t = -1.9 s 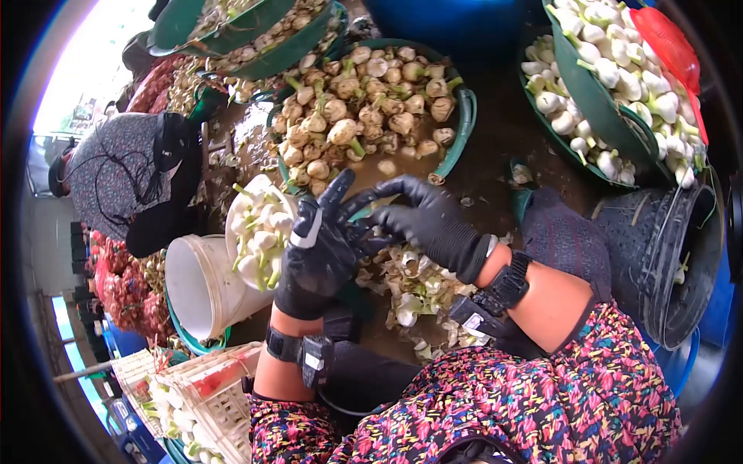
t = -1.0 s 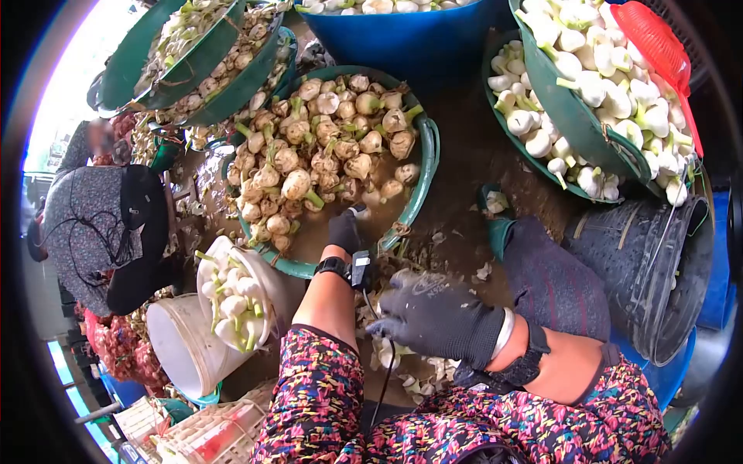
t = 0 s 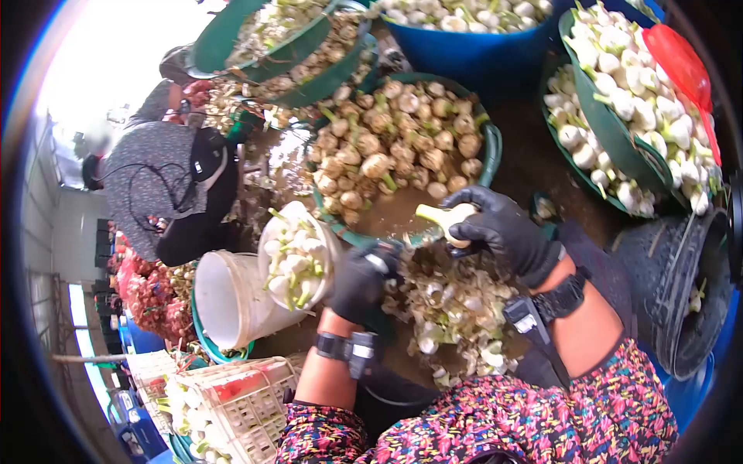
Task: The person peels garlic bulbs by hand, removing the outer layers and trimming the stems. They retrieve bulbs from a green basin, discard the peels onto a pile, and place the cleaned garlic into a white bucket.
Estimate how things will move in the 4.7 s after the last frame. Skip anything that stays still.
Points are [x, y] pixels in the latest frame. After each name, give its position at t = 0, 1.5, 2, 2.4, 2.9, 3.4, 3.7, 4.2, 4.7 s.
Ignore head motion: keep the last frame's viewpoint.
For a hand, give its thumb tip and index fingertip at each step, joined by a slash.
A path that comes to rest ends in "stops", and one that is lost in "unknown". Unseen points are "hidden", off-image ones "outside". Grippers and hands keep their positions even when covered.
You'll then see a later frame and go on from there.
garlic bulb with green stem: [460, 223] [415, 227] [422, 226] [430, 254] [412, 237] [374, 228] [404, 246] [289, 266] hidden
left hand: [389, 260]/[394, 244] [394, 245]/[402, 225] [407, 249]/[407, 240] [407, 253]/[407, 242] [386, 255]/[388, 235] [353, 239]/[359, 224] [378, 252]/[382, 236] [286, 262]/[284, 261] [442, 195]/[433, 179]
right hand: [453, 229]/[443, 213] [412, 243]/[409, 204] [425, 220]/[420, 217] [435, 231]/[420, 253] [407, 251]/[416, 199] [439, 275]/[428, 262] [418, 248]/[422, 244] [415, 255]/[418, 248] [485, 171]/[479, 162]

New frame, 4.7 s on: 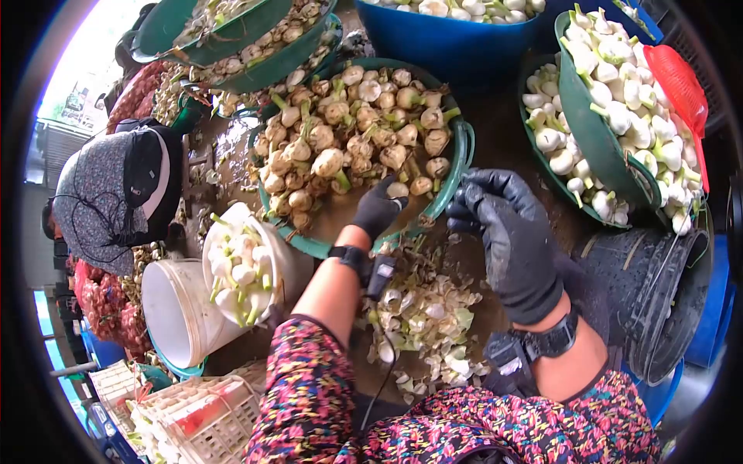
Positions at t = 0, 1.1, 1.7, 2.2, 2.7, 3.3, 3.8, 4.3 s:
garlic bulb with green stem: [398, 190] [376, 283] [382, 261] [379, 271] [387, 258] [391, 270] [396, 331] [368, 276]
left hand: [405, 198]/[394, 179] [346, 287]/[353, 265] [356, 281]/[357, 257] [354, 287]/[362, 266] [355, 282]/[361, 267] [356, 271]/[364, 249] [379, 278]/[375, 250] [342, 284]/[344, 260]
right hand: [476, 192]/[468, 179] [364, 312]/[363, 269] [381, 282]/[376, 240] [379, 285]/[374, 246] [386, 277]/[381, 233] [393, 264]/[383, 244] [392, 286]/[375, 308] [390, 316]/[381, 296]

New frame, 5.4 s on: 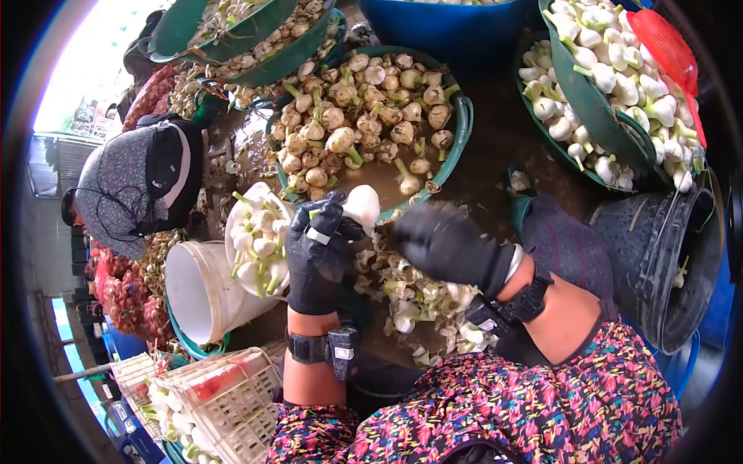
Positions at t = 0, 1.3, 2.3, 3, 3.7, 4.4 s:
garlic bulb with green stem: [361, 206] [407, 204] hidden hidden hidden hidden
garlic bulb with green stem: [409, 184] [409, 184] [411, 178] [397, 204] [387, 221] [352, 218]
left hand: [337, 219]/[343, 204] [374, 217]/[374, 197] [401, 169]/[404, 168] [364, 215]/[368, 213] [367, 237]/[366, 204] [331, 224]/[326, 203]
right hand: [407, 258]/[393, 241] [442, 154]/[444, 157] [435, 217]/[432, 184] [392, 220]/[388, 175] [398, 193]/[373, 193] [398, 245]/[391, 219]

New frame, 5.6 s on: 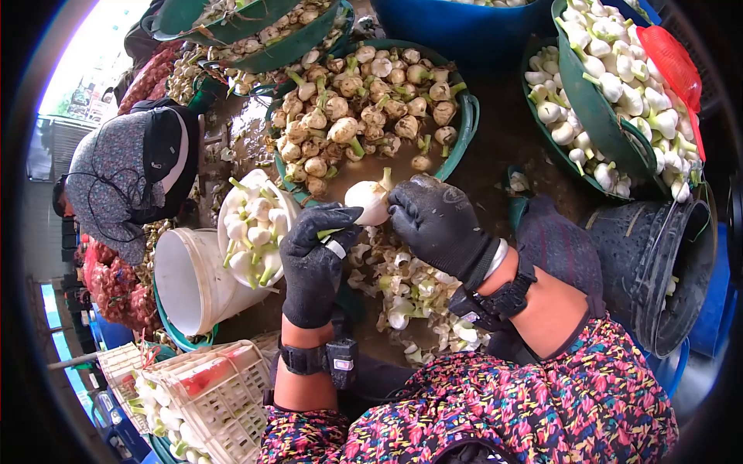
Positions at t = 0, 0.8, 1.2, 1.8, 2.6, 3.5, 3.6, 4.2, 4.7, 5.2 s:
garlic bulb with green stem: [367, 203] [371, 203] [386, 232] [215, 199] hidden hidden hidden hidden hidden hidden
garlic bulb with short stem: hidden hidden [374, 186] [374, 186] [385, 190] [401, 205] [398, 206] [399, 226] [393, 234] [388, 213]
left hand: [352, 237]/[351, 221] [356, 238]/[354, 220] [359, 265]/[358, 246] [212, 212]/[210, 199] [388, 185]/[383, 176] [366, 224]/[372, 208] [373, 228]/[382, 209] [347, 218]/[350, 191] [363, 223]/[373, 209] [363, 220]/[364, 199]
right hand: [396, 209]/[399, 205] [401, 213]/[399, 204] [422, 159]/[423, 160] [412, 279]/[406, 273] [428, 235]/[428, 217] [394, 236]/[391, 173] [390, 237]/[390, 170] [399, 222]/[377, 217] [396, 203]/[381, 195] [408, 223]/[401, 193]

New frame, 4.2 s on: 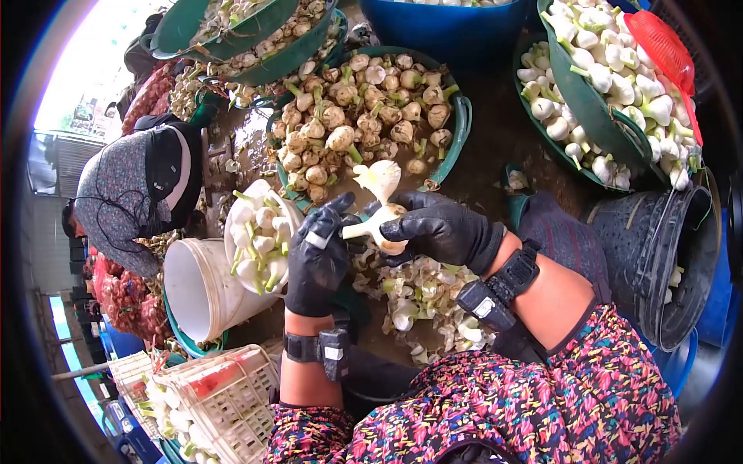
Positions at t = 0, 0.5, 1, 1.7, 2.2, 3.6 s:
garlic bulb with short stem: [389, 229] [383, 236] [377, 217] [345, 214] [358, 205] [348, 206]
left hand: [339, 223]/[343, 197] [353, 227]/[363, 214] [354, 224]/[354, 205] [333, 217]/[324, 202] [340, 219]/[337, 203] [332, 230]/[328, 214]
right hand: [386, 225]/[368, 221] [384, 207]/[371, 200] [395, 226]/[387, 197] [423, 261]/[418, 248] [373, 221]/[369, 194] [393, 253]/[395, 241]

